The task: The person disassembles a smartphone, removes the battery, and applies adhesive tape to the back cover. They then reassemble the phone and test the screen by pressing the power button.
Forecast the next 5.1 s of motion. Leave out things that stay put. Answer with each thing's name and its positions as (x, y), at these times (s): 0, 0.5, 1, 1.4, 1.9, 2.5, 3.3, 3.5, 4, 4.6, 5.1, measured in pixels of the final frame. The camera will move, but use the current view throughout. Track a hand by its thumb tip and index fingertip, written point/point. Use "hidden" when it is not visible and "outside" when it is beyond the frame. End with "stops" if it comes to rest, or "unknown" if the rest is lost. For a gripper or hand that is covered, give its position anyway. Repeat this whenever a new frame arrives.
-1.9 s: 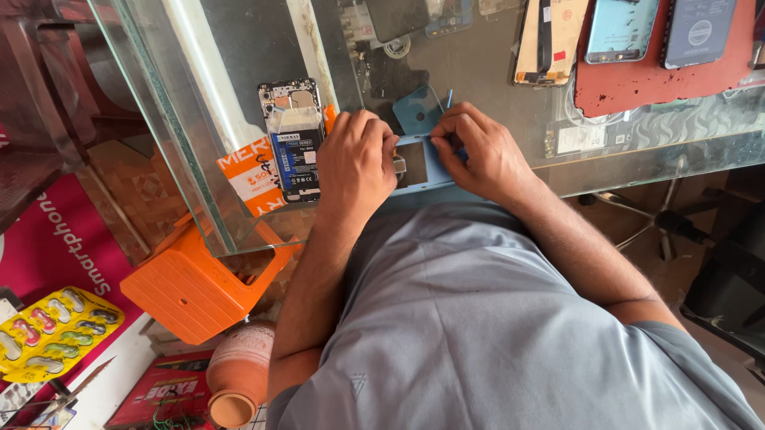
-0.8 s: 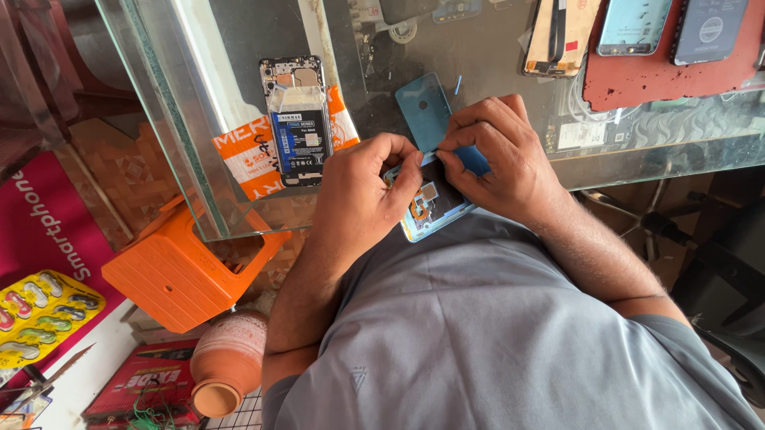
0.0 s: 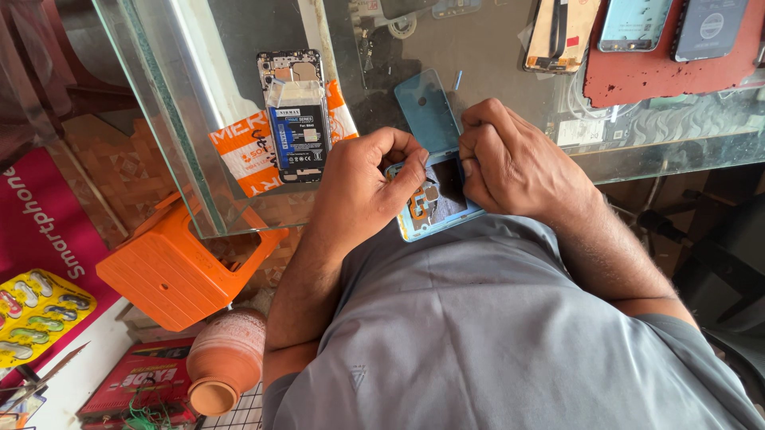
light blue phone back housing: (447, 191) (458, 199) (462, 201) (461, 200) (456, 201) (462, 202) (472, 205) (466, 206) (336, 202) (250, 225) (267, 204)
opened phone with battery: (294, 116) (294, 116) (294, 116) (294, 116) (294, 116) (294, 116) (294, 116) (294, 116) (294, 116) (278, 110) (291, 106)
orange and white Mercury packet: (249, 152) (249, 152) (249, 152) (249, 152) (249, 152) (249, 152) (249, 152) (249, 152) (249, 152) (290, 179) (308, 169)
left hand: (424, 158)/(419, 157) (442, 169)/(440, 151) (443, 172)/(437, 166) (442, 172)/(436, 169) (434, 170)/(430, 167) (441, 173)/(433, 171) (457, 221)/(450, 208) (456, 236)/(436, 209) (290, 198)/(298, 184) (204, 235)/(214, 221) (220, 210)/(230, 197)
right hand: (467, 161)/(475, 148) (458, 162)/(470, 148) (456, 176)/(468, 160) (455, 174)/(463, 161) (464, 170)/(473, 160) (465, 169)/(475, 151) (470, 206)/(503, 192) (466, 203)/(500, 191) (384, 94)/(377, 52) (302, 164)/(292, 141) (313, 124)/(298, 100)

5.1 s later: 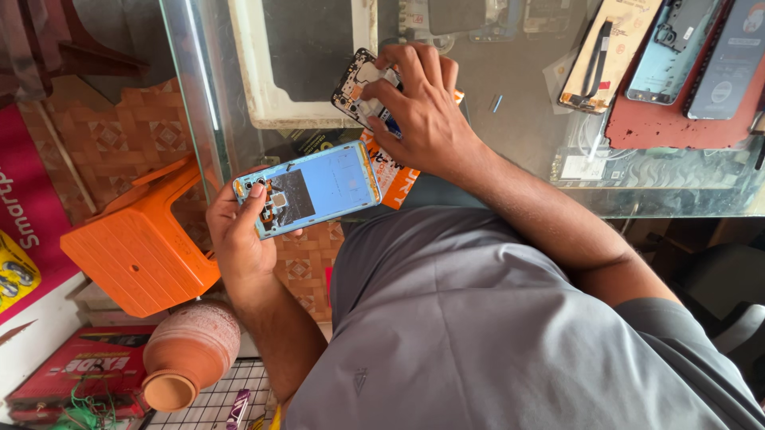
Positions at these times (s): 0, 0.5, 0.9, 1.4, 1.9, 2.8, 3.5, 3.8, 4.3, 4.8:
light blue phone back housing: (308, 190) (309, 185) (334, 176) (364, 163) (407, 141) hidden (410, 133) stops
opened phone with battery: (380, 102) (401, 112) (401, 112) (432, 102) (556, 77) (411, 143) (389, 163) (412, 197) (423, 201) (429, 200)
orange and white Mercury packet: (394, 167) (364, 117) stops
SIM card tray: hidden (415, 95) (483, 16) stops
left hand: (257, 185)/(267, 174) (250, 179)/(258, 163) (250, 166)/(280, 151) (282, 146)/(309, 134) (362, 130)/(362, 118) (391, 168)/(391, 143) (388, 158)/(389, 127) (419, 180)/(423, 154) (425, 184)/(428, 150) (431, 184)/(434, 146)
right hand: (371, 122)/(365, 95) (394, 110)/(394, 91) (412, 144)/(440, 88) (426, 142)/(463, 82) (534, 136)/(591, 65) (435, 185)/(440, 94) (409, 206)/(430, 123) (429, 177)/(424, 161) (438, 178)/(430, 170) (447, 187)/(429, 173)

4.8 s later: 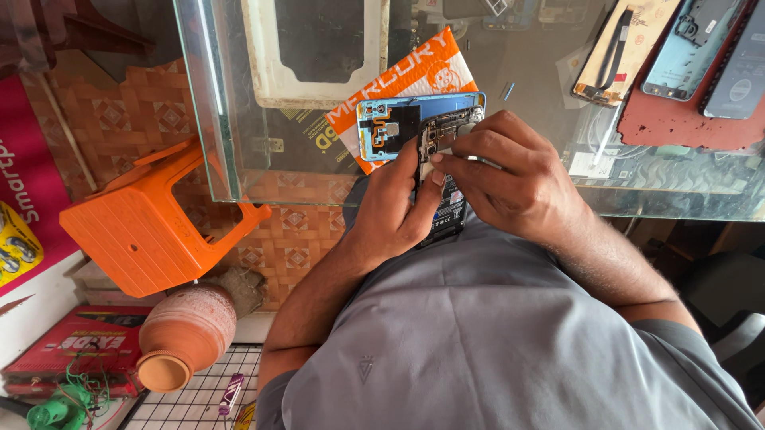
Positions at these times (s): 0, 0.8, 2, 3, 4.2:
left hand: (438, 172)/(442, 133) (452, 177)/(455, 139) (444, 170)/(455, 152) (442, 171)/(453, 148) (425, 167)/(428, 134)
right hand: (455, 175)/(439, 159) (466, 172)/(459, 161) (457, 164)/(467, 163) (453, 174)/(461, 163) (496, 159)/(535, 115)

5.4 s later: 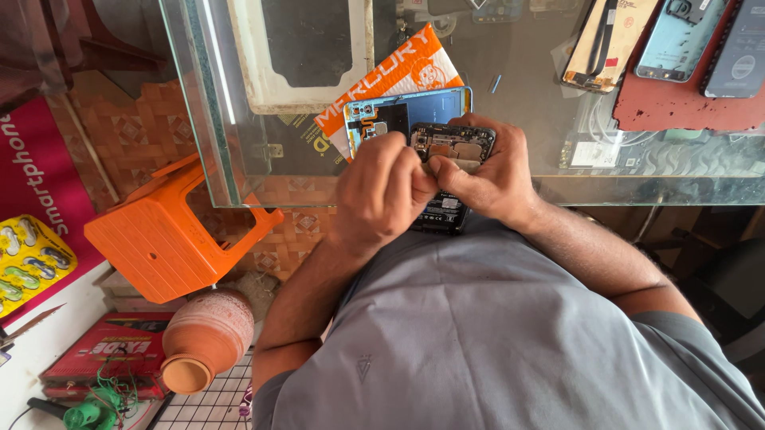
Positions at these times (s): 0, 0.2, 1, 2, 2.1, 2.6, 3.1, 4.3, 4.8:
opened phone with battery: (447, 177) (459, 171) (642, 160) (749, 159) (748, 157) (750, 156) outside (744, 92) (742, 90)
left hand: (415, 152)/(409, 150) (373, 144)/(367, 159) (612, 147)/(620, 135) (712, 145)/(732, 127) (712, 142)/(728, 132) (712, 139)/(727, 124) outside (749, 99)/(752, 64) (747, 97)/(752, 57)
right hand: (439, 163)/(444, 142) (457, 152)/(464, 148) (620, 155)/(649, 159) (726, 148)/outside (727, 146)/outside (752, 148)/outside outside unknown

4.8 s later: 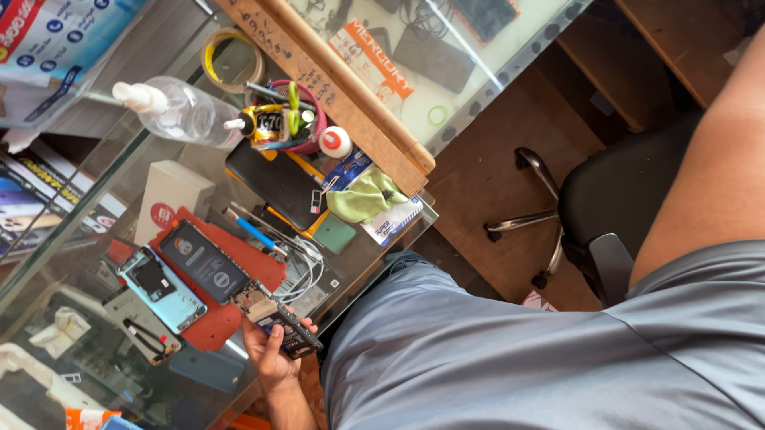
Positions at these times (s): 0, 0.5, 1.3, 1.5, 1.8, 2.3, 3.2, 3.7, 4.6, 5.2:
light blue phone back housing: (122, 425) (122, 425) (122, 425) (122, 425) (122, 425) outside outside outside outside outside
opened phone with battery: (277, 321) (274, 328) (221, 414) (214, 419) outside (164, 394) (142, 393) (218, 347) (246, 337) (243, 337)
left hand: (280, 326)/(266, 300) (274, 336)/(263, 312) outside/(203, 401) outside/(188, 414) outside/(186, 422) outside outside outside (252, 365)/(221, 352) (207, 361)/(196, 375)

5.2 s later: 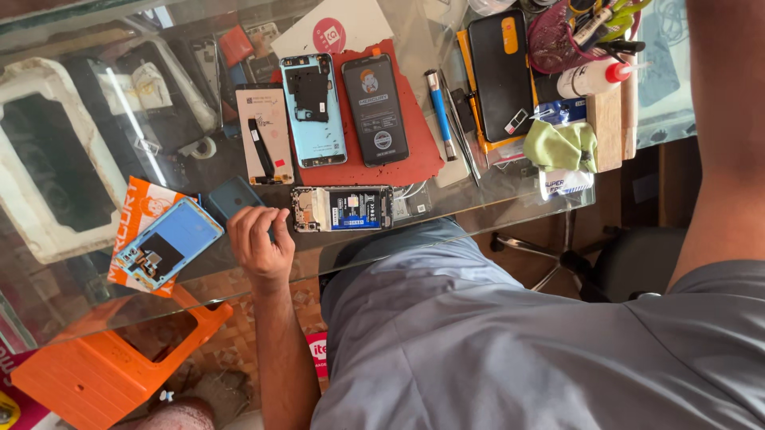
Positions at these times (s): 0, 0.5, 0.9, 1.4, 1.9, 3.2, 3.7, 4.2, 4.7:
roll of masking tape: hidden hidden (391, 213) (317, 260) (304, 280) (321, 246) (407, 238) (415, 240) (405, 235)
left hand: (284, 206)/(272, 214) (285, 208)/(272, 216) (339, 260)/(310, 228) (294, 263)/(284, 232) (297, 298)/(293, 276) (344, 282)/(342, 266) (413, 263)/(422, 244) (418, 267)/(432, 241) (421, 253)/(420, 239)

